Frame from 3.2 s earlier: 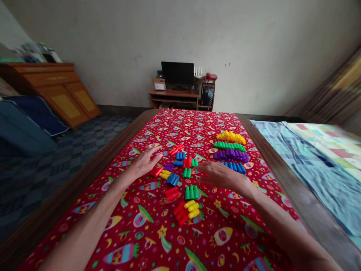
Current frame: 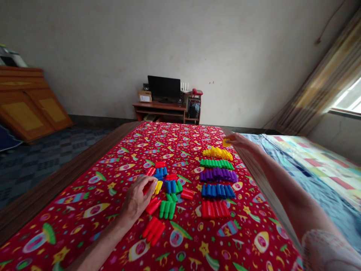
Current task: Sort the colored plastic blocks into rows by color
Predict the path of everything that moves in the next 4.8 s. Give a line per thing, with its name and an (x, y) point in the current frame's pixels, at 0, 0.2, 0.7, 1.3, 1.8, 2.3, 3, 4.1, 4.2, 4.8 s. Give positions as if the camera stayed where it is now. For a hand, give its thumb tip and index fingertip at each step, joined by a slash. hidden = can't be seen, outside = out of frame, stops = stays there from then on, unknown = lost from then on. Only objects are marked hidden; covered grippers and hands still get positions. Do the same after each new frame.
yellow plastic block: (158, 187) (158, 188) (159, 188) (171, 187) (180, 189) (223, 145) hidden hidden hidden hidden
blue plastic block: (171, 187) (171, 187) (171, 187) (171, 187) (171, 187) (171, 187) (171, 187) (178, 191) (183, 194) (235, 186)
left hand: (155, 183)/(155, 184) (155, 183)/(156, 184) (155, 183)/(156, 184) (166, 181)/(167, 182) (173, 185)/(174, 183) (166, 184)/(169, 184) (150, 176)/(156, 170) (180, 197)/(183, 185) (181, 198)/(182, 187) (153, 185)/(157, 182)
right hand: (226, 142)/(223, 142) (223, 145)/(222, 147) (224, 147)/(221, 148) (175, 197)/(169, 184) (183, 196)/(177, 183) (221, 149)/(220, 145) (208, 165)/(202, 164) (183, 195)/(183, 192) (182, 202)/(180, 196) (240, 186)/(238, 183)

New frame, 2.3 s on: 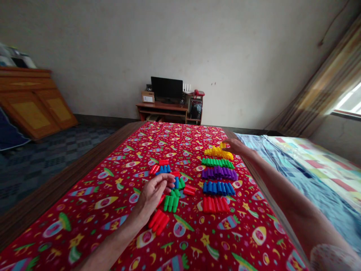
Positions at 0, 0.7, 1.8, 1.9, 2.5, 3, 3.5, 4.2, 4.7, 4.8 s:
blue plastic block: (177, 183) (177, 183) (181, 186) (186, 189) (235, 183) (234, 186) hidden hidden hidden hidden
blue plastic block: (163, 175) (163, 175) (163, 175) (163, 175) (163, 175) (163, 175) (168, 175) (209, 191) (234, 185) (235, 185)
left hand: (170, 179)/(173, 180) (155, 172)/(160, 167) (183, 192)/(185, 181) (184, 192)/(185, 183) (158, 181)/(161, 178) (161, 179)/(164, 172) (169, 177)/(170, 172) (181, 189)/(182, 187) (169, 190)/(174, 186) (169, 189)/(174, 185)
right hand: (222, 149)/(221, 144) (209, 163)/(204, 162) (186, 189)/(185, 187) (185, 196)/(183, 191) (239, 184)/(238, 181) (239, 186)/(239, 186) (219, 188)/(213, 187) (209, 195)/(199, 186) (234, 189)/(230, 190) (233, 188)/(230, 189)

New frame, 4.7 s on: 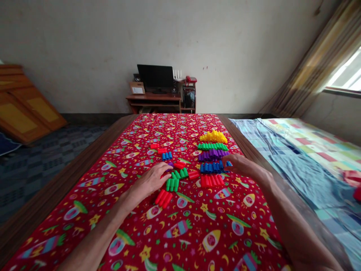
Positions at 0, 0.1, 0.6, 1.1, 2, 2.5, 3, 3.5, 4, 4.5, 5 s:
blue plastic block: (167, 156) (167, 156) (167, 156) (168, 159) (206, 166) (214, 164) (214, 162) (214, 163) (211, 165) stops
purple plastic block: (170, 165) (170, 165) (170, 168) (168, 174) stops
left hand: (169, 173)/(174, 170) (169, 173)/(174, 169) (167, 171)/(168, 169) (169, 162)/(172, 155) (191, 172)/(192, 162) (179, 172)/(183, 162) (178, 165)/(181, 163) (182, 165)/(186, 164) stops
right hand: (227, 167)/(224, 168) (226, 166)/(223, 167) (217, 162)/(217, 166) (203, 177)/(204, 181) (212, 169)/(206, 170) (217, 167)/(217, 168) (194, 183)/(191, 184) (215, 165)/(213, 162) (216, 169)/(212, 166) (209, 173)/(214, 166) (210, 171)/(212, 166)

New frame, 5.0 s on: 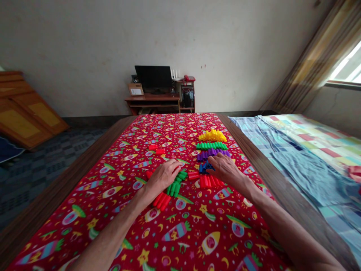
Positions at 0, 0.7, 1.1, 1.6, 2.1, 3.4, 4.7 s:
red plastic block: (175, 168) (176, 165) (190, 174) (210, 178) (227, 181) hidden hidden
red plastic block: (193, 175) (193, 175) (193, 175) (193, 175) (195, 177) (228, 184) hidden
red plastic block: (149, 174) (149, 174) (149, 174) (149, 174) (149, 174) (149, 174) (149, 182)
left hand: (179, 168)/(183, 167) (184, 168)/(183, 158) (194, 172)/(191, 161) (205, 188)/(208, 183) (193, 180)/(196, 176) (180, 161)/(186, 160) (155, 178)/(158, 174)
right hand: (208, 171)/(211, 166) (205, 165)/(208, 166) (196, 183)/(187, 173) (215, 201)/(216, 198) (228, 180)/(229, 186) (220, 185)/(214, 179) (171, 214)/(168, 212)

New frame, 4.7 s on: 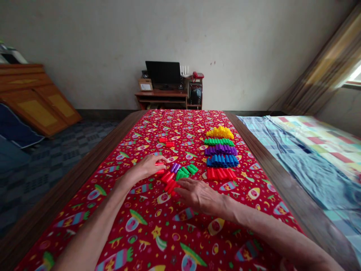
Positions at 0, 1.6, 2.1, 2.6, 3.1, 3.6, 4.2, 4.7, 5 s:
red plastic block: (168, 177) (195, 175) (213, 179) (239, 172) hidden hidden hidden hidden hidden
red plastic block: (161, 170) (184, 169) (194, 180) (195, 181) (206, 183) (233, 174) (237, 174) (240, 169) hidden
red plastic block: (170, 145) (170, 145) (170, 145) (170, 145) (170, 145) (170, 145) (170, 144) (203, 160) (215, 161)
left hand: (166, 167)/(167, 164) (195, 171)/(194, 165) (208, 181)/(206, 176) (200, 182)/(200, 167) (209, 186)/(209, 173) (197, 173)/(202, 169) (169, 148)/(171, 144) (204, 156)/(203, 156) (218, 165)/(213, 158)

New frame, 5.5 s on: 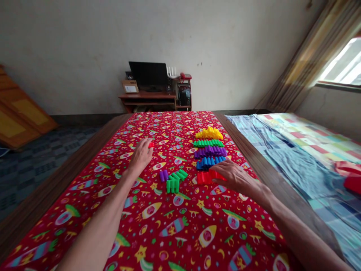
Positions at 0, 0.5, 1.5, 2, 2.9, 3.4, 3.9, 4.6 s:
red plastic block: (150, 145) (149, 150) (205, 197) (220, 174) hidden hidden hidden hidden
green plastic block: (173, 186) (173, 186) (173, 186) (173, 186) (177, 183) (171, 177) (209, 137) (211, 139)
green plastic block: (182, 175) (182, 175) (182, 175) (182, 175) (182, 175) (178, 175) (175, 176) (173, 172)
left hand: (153, 148)/(154, 140) (151, 149)/(153, 145) (207, 191)/(203, 181) (192, 167)/(193, 168) (182, 185)/(186, 178) (166, 180)/(174, 167) (176, 181)/(178, 172) (171, 177)/(175, 167)
right hand: (213, 181)/(212, 175) (215, 177)/(212, 175) (205, 205)/(191, 188) (217, 176)/(214, 173) (203, 197)/(206, 203) (190, 186)/(179, 185) (209, 142)/(206, 138) (208, 140)/(206, 138)

